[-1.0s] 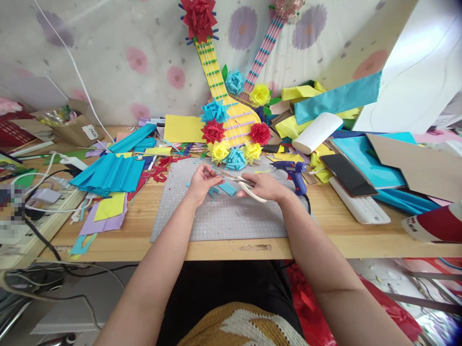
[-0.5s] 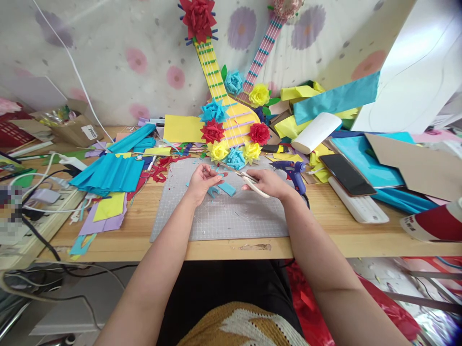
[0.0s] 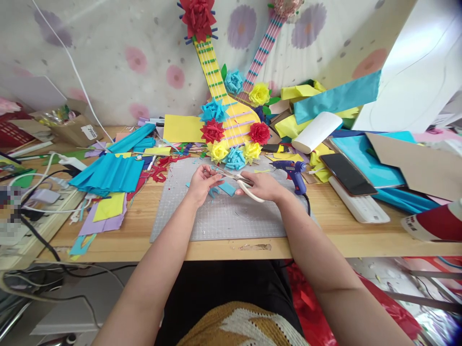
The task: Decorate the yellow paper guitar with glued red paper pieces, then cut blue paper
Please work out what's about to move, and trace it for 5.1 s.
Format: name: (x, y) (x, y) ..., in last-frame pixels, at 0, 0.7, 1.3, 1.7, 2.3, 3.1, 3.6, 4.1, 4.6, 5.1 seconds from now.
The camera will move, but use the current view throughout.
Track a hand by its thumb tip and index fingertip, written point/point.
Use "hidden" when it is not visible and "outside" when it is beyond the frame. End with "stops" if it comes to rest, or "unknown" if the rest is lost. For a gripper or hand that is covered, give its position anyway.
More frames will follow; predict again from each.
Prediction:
white-handled scissors: (242, 182) (239, 180) (243, 182) (242, 183) (247, 174) stops
small blue paper cutout: (215, 173) (216, 174) (213, 174) (213, 174) (204, 176) hidden hidden hidden (180, 189) (180, 189)
left hand: (223, 176)/(210, 171) (224, 175)/(211, 173) (224, 180)/(208, 172) (225, 180)/(209, 173) (223, 178)/(206, 175) (192, 185)/(177, 180) (187, 190)/(176, 180) (182, 191)/(173, 184) (184, 184)/(178, 177) (204, 188)/(210, 184)
right hand: (234, 193)/(245, 186) (233, 190)/(244, 186) (238, 195)/(249, 188) (237, 195)/(248, 189) (242, 181)/(251, 182) stops

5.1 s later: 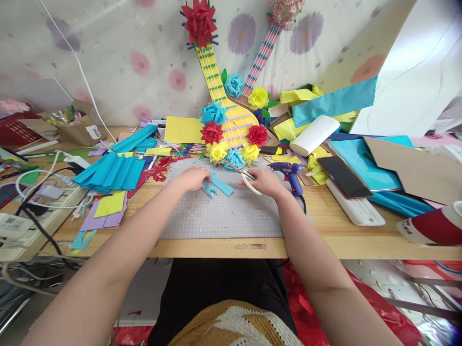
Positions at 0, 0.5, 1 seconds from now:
white-handled scissors: (244, 174) (245, 169) (247, 163)
notched blue paper strip: (209, 187) (211, 177) (228, 178)
left hand: (202, 188)/(208, 184) (204, 180)/(204, 177) (230, 184)/(223, 179)
right hand: (239, 181)/(249, 183) (241, 176)/(250, 178) (229, 178)/(239, 172)

